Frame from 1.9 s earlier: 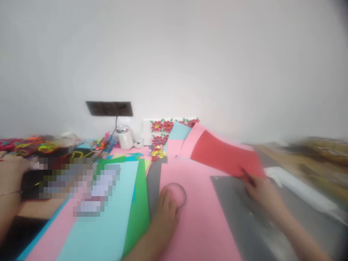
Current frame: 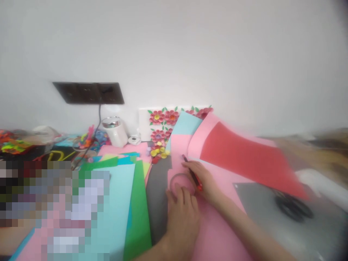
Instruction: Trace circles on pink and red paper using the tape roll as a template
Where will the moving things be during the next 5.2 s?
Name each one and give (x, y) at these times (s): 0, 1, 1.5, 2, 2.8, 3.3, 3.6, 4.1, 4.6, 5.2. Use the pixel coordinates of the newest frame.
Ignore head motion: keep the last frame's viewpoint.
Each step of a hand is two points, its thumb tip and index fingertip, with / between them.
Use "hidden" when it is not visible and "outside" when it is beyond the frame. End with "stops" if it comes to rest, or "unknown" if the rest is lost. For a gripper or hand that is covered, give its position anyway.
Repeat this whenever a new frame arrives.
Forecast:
red and black pen: (193, 174) (194, 168) (195, 174) (194, 176) (195, 177) (204, 161) (194, 158) (184, 160) (194, 160) (204, 165)
left hand: (192, 206)/(190, 195) (191, 215)/(190, 202) (187, 204)/(187, 194) (190, 207)/(189, 194) (188, 199)/(188, 182) (184, 196)/(187, 183) (183, 198)/(187, 183) (187, 199)/(189, 182) (182, 196)/(188, 181) (184, 193)/(190, 189)
right hand: (188, 173)/(182, 166) (198, 173)/(188, 169) (194, 177)/(186, 175) (192, 177)/(185, 177) (193, 178)/(185, 175) (197, 158)/(192, 160) (185, 157)/(185, 164) (177, 161)/(181, 167) (186, 160)/(194, 165) (197, 165)/(203, 163)

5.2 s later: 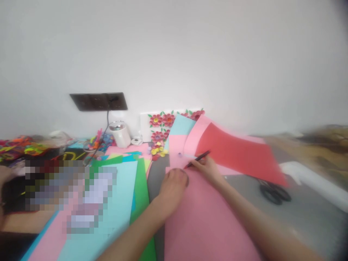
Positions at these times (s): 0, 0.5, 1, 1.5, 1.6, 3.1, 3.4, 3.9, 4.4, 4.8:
red and black pen: (197, 159) (203, 170) (209, 197) (201, 202) (198, 201) (158, 175) (158, 176) (157, 176) (154, 174) (161, 158)
right hand: (191, 160)/(196, 158) (196, 169)/(201, 168) (198, 194)/(196, 191) (190, 199)/(185, 199) (189, 199)/(184, 200) (165, 184)/(165, 182) (164, 184)/(163, 183) (163, 184)/(159, 180) (159, 182)/(157, 178) (162, 164)/(163, 159)

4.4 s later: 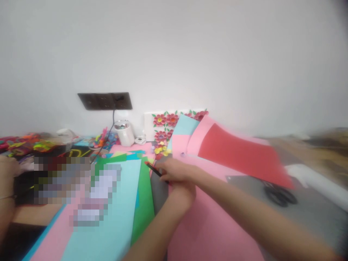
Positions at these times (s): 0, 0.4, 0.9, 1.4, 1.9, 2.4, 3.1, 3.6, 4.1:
thin ring template (tape roll): hidden hidden (181, 178) (183, 178) (203, 175) (211, 177) (210, 178) (211, 179) hidden
red and black pen: (157, 172) (165, 156) (195, 151) (222, 167) (227, 167) (234, 167) (234, 164) (204, 152) (197, 155)
left hand: (187, 188)/(188, 183) (186, 187)/(187, 175) (185, 184)/(188, 182) (177, 188)/(180, 189) (192, 184)/(200, 187) (201, 191)/(209, 191) (207, 188)/(215, 184) (211, 187)/(219, 179) (212, 187)/(220, 180)
right hand: (163, 180)/(160, 176) (165, 162)/(166, 158) (191, 154)/(195, 154) (218, 167)/(221, 171) (223, 166)/(225, 172) (229, 164)/(230, 171) (230, 160)/(230, 166) (200, 152)/(206, 153) (194, 159)/(199, 158)

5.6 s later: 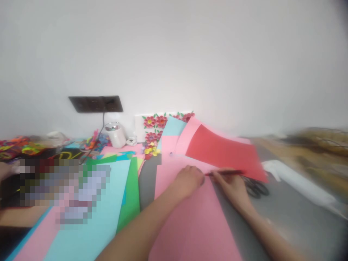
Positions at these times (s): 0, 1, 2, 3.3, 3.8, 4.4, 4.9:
thin ring template (tape roll): (195, 178) (194, 177) (194, 177) hidden (194, 177) (179, 173) (171, 183)
red and black pen: (224, 173) (208, 204) (205, 149) (182, 153) (207, 228) (205, 194) (204, 172)
pink paper sheet: (187, 210) (187, 210) (187, 210) (187, 210) (188, 208) (189, 199) (189, 191)
left hand: (192, 184)/(199, 185) (196, 186)/(200, 178) (198, 184)/(203, 179) (199, 184)/(202, 177) (195, 184)/(198, 185) (174, 183)/(178, 184) (166, 192)/(172, 191)
right hand: (213, 172)/(213, 174) (198, 197)/(192, 195) (197, 153)/(201, 151) (182, 156)/(186, 155) (203, 243)/(198, 249) unknown

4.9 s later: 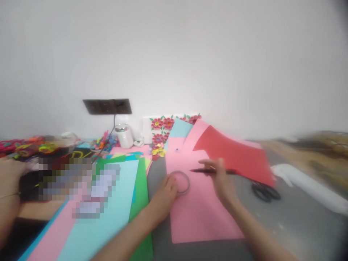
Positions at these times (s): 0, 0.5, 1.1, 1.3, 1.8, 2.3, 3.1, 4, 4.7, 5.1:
red and black pen: (213, 172) (196, 164) (192, 162) (192, 161) (188, 160) (179, 159) (198, 161) (204, 171) (206, 208) (199, 209)
left hand: (174, 191)/(179, 191) (182, 190)/(183, 188) (184, 189)/(187, 183) (185, 188)/(187, 181) (185, 189)/(188, 184) (184, 191)/(188, 184) (186, 189)/(186, 187) (182, 188)/(189, 185) (181, 188)/(188, 183) (178, 185)/(188, 183)
right hand: (219, 159)/(200, 165) (195, 156)/(188, 164) (186, 161)/(185, 164) (187, 160)/(186, 163) (184, 160)/(185, 163) (175, 159)/(179, 161) (193, 160)/(197, 164) (198, 170)/(202, 170) (195, 201)/(194, 200) (187, 202)/(185, 204)

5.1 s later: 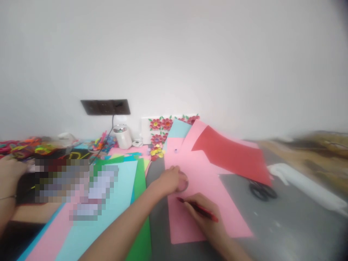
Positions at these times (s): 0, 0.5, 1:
red and black pen: (198, 209) (200, 206) (209, 210)
right hand: (186, 202)/(184, 204) (189, 200)/(186, 201) (196, 202)/(193, 203)

